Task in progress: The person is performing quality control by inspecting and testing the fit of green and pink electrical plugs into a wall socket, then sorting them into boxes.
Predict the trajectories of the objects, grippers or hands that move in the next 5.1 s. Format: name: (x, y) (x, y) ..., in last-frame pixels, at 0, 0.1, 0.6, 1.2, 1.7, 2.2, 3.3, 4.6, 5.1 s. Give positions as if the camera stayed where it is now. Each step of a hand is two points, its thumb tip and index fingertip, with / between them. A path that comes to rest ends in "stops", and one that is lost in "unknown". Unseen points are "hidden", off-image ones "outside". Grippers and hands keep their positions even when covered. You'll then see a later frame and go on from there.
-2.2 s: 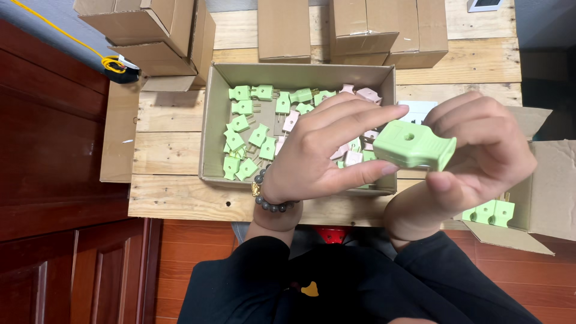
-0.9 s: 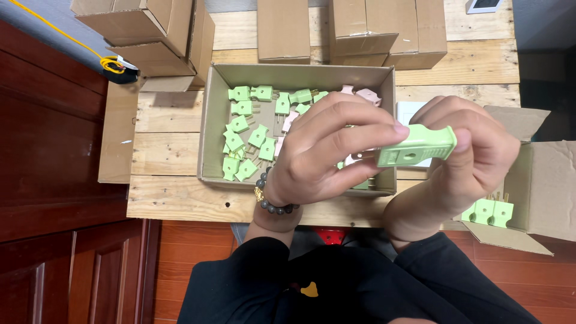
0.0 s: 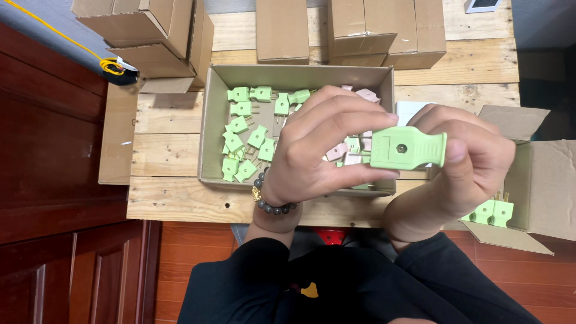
green electrical plug: (407, 148) (405, 147) (404, 143) (399, 148) (399, 153) (394, 153) (400, 147) (415, 139) (424, 157)
left hand: (400, 177)/(391, 119) (397, 156)/(394, 118) (391, 136)/(395, 112) (387, 141)/(394, 123) (405, 187)/(394, 124) (376, 147)/(403, 126) (387, 138)/(406, 118) (382, 141)/(398, 111) (390, 171)/(394, 122)
right hand: (454, 141)/(420, 163) (448, 148)/(417, 162) (450, 147)/(428, 149) (443, 152)/(418, 140) (456, 157)/(414, 151) (407, 125)/(404, 150) (385, 180)/(423, 141) (414, 161)/(457, 132) (412, 189)/(460, 137)

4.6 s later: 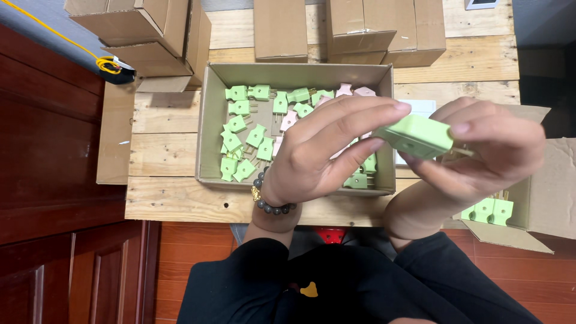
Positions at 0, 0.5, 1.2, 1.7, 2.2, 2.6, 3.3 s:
green electrical plug: (416, 136) (425, 154) (420, 146) (417, 156) (412, 141) (432, 162) (432, 136)
left hand: (382, 138)/(398, 107) (390, 168)/(394, 118) (386, 142)/(392, 115) (398, 182)/(388, 128) (411, 156)/(412, 136) (407, 184)/(417, 125) (456, 140)/(417, 126)
right hand: (415, 158)/(458, 128) (412, 186)/(461, 133) (411, 168)/(458, 128) (423, 192)/(445, 129) (388, 145)/(387, 113) (410, 190)/(411, 159) (409, 186)/(403, 191)

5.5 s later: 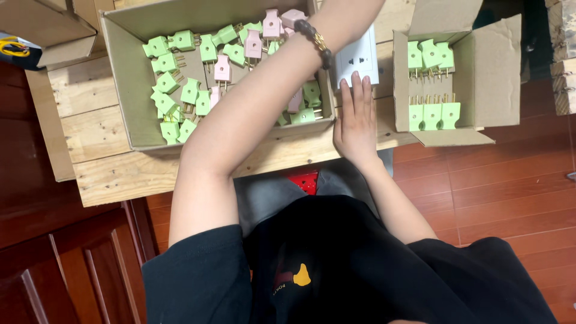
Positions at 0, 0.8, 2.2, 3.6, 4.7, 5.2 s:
green electrical plug: hidden hidden (453, 113) hidden (430, 75) (430, 75)
green electrical plug: (235, 54) (235, 54) (235, 54) (235, 54) hidden (308, 102)
right hand: (343, 115)/(343, 82) (344, 120)/(345, 87) (452, 119)/(455, 107) unknown

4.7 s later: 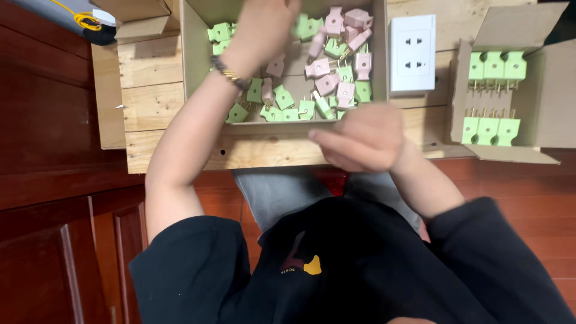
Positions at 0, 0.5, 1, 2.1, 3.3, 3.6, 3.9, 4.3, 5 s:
green electrical plug: hidden (381, 78) (363, 74) (393, 67) (390, 67) (409, 70) (398, 65) (402, 75) (402, 71)
left hand: (291, 25)/(279, 34) (371, 88)/(379, 33) (330, 63)/(340, 43) (354, 66)/(358, 29) (348, 33)/(364, 8) (364, 66)/(369, 22) (356, 54)/(361, 10) (372, 89)/(362, 30) (366, 76)/(361, 24)
right hand: (330, 134)/(315, 130) (374, 122)/(406, 38) (371, 75)/(387, 35) (402, 78)/(422, 20) (383, 95)/(415, 48) (411, 93)/(442, 29) (391, 86)/(428, 28) (400, 105)/(429, 26) (404, 101)/(421, 28)

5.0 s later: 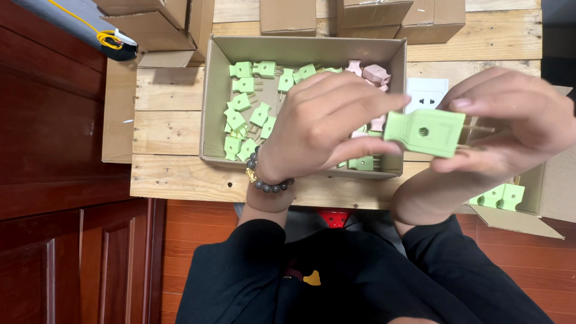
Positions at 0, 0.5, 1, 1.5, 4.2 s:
green electrical plug: (425, 132) (408, 121) (401, 128) (426, 128) hidden
left hand: (401, 147)/(402, 100) (404, 153)/(404, 102) (420, 159)/(420, 110) (403, 115)/(418, 86) (404, 80)/(380, 79)
right hand: (431, 168)/(457, 108) (409, 139)/(432, 88) (395, 140)/(402, 88) (409, 153)/(451, 113) (401, 154)/(409, 126)

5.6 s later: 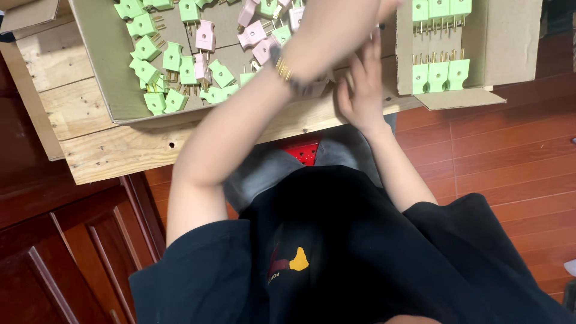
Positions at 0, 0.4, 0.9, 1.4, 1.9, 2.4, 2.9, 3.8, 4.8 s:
green electrical plug: hidden (376, 124) (416, 115) (446, 45) (432, 45) (436, 45) stops
left hand: (406, 14)/(355, 16) (369, 133)/(383, 122) (349, 136)/(353, 125) (338, 125)/(343, 124) (338, 124)/(343, 123) (341, 126)/(344, 125) (342, 126)/(345, 126) (341, 127)/(345, 126) (369, 133)/(374, 130)
right hand: (346, 79)/(348, 51) (378, 137)/(389, 98) (416, 129)/(430, 98) (452, 50)/(461, 43) (444, 47)/(448, 43) (450, 46)/(448, 47) (453, 53)/(442, 50) (461, 86)/(448, 76) (404, 100)/(496, 117)

